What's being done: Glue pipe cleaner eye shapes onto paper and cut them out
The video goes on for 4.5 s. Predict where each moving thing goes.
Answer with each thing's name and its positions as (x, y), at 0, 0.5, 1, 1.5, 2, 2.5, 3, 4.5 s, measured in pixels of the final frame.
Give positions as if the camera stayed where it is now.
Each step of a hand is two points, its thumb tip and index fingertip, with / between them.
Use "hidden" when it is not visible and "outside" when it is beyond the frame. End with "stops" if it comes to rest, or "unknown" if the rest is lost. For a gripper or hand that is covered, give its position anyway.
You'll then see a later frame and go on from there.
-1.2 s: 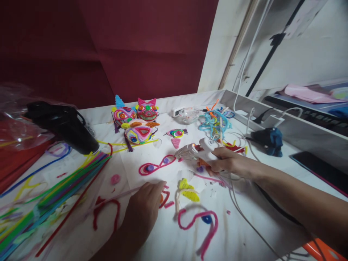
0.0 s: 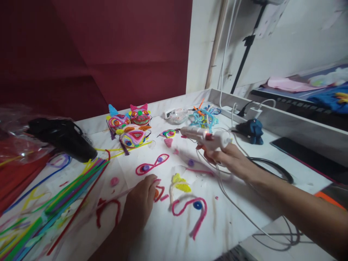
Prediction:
white hot glue gun: (207, 137) (191, 164) stops
light pink pipe cleaner: (126, 192) (152, 170) (171, 166) (173, 166) (171, 165) (161, 152) stops
left hand: (153, 183)/(158, 180) (160, 174)/(155, 174) (166, 173)/(169, 171) (168, 166)/(170, 170) (163, 168)/(166, 173) (158, 151)/(160, 153) (157, 152)/(159, 155) (157, 155)/(160, 158)
right hand: (206, 153)/(200, 152) (200, 169)/(200, 165) (177, 169)/(172, 168) (178, 170)/(176, 173) (172, 171)/(172, 171) (160, 151)/(163, 153) (158, 149)/(161, 151) (166, 155)/(163, 158)

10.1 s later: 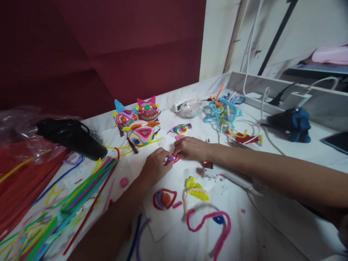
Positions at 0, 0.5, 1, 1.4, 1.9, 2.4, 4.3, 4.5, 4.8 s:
right hand: (179, 155)/(175, 159) (178, 155)/(176, 159) (177, 159)/(175, 164) (179, 160)/(174, 164) (181, 157)/(176, 164) (177, 164)/(179, 164) (211, 180)/(208, 185) unknown

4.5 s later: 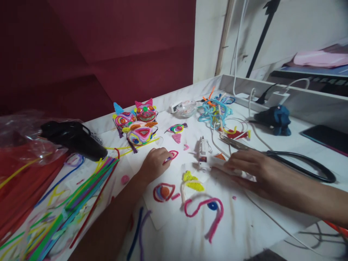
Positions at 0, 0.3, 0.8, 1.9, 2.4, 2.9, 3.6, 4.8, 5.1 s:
white hot glue gun: (204, 154) (204, 154) (204, 154) (215, 153) (208, 156) (205, 157) (196, 154) stops

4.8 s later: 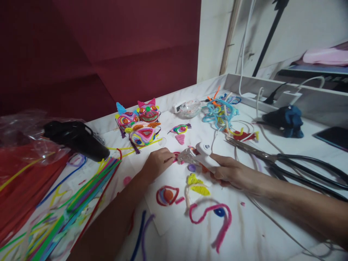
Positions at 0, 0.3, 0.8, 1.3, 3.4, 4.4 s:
white hot glue gun: (200, 157) (201, 156) (200, 157) (200, 157) (221, 150) (209, 166)
right hand: (213, 177)/(205, 172) (214, 176)/(207, 171) (214, 177)/(207, 173) (215, 177)/(209, 172) (233, 166)/(219, 153) (181, 154)/(176, 157)

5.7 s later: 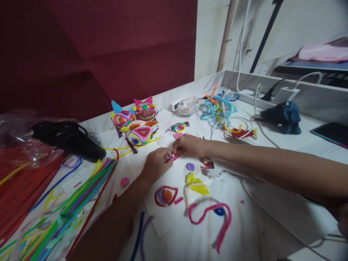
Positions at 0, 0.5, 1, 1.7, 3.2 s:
left hand: (168, 158)/(170, 159) (167, 160)/(170, 158) (165, 160)/(170, 157) (163, 164)/(173, 165) (164, 166)/(174, 165)
right hand: (180, 152)/(175, 156) (186, 154)/(178, 157) (186, 158)/(177, 159) (185, 161)/(177, 160) (189, 154)/(180, 155)

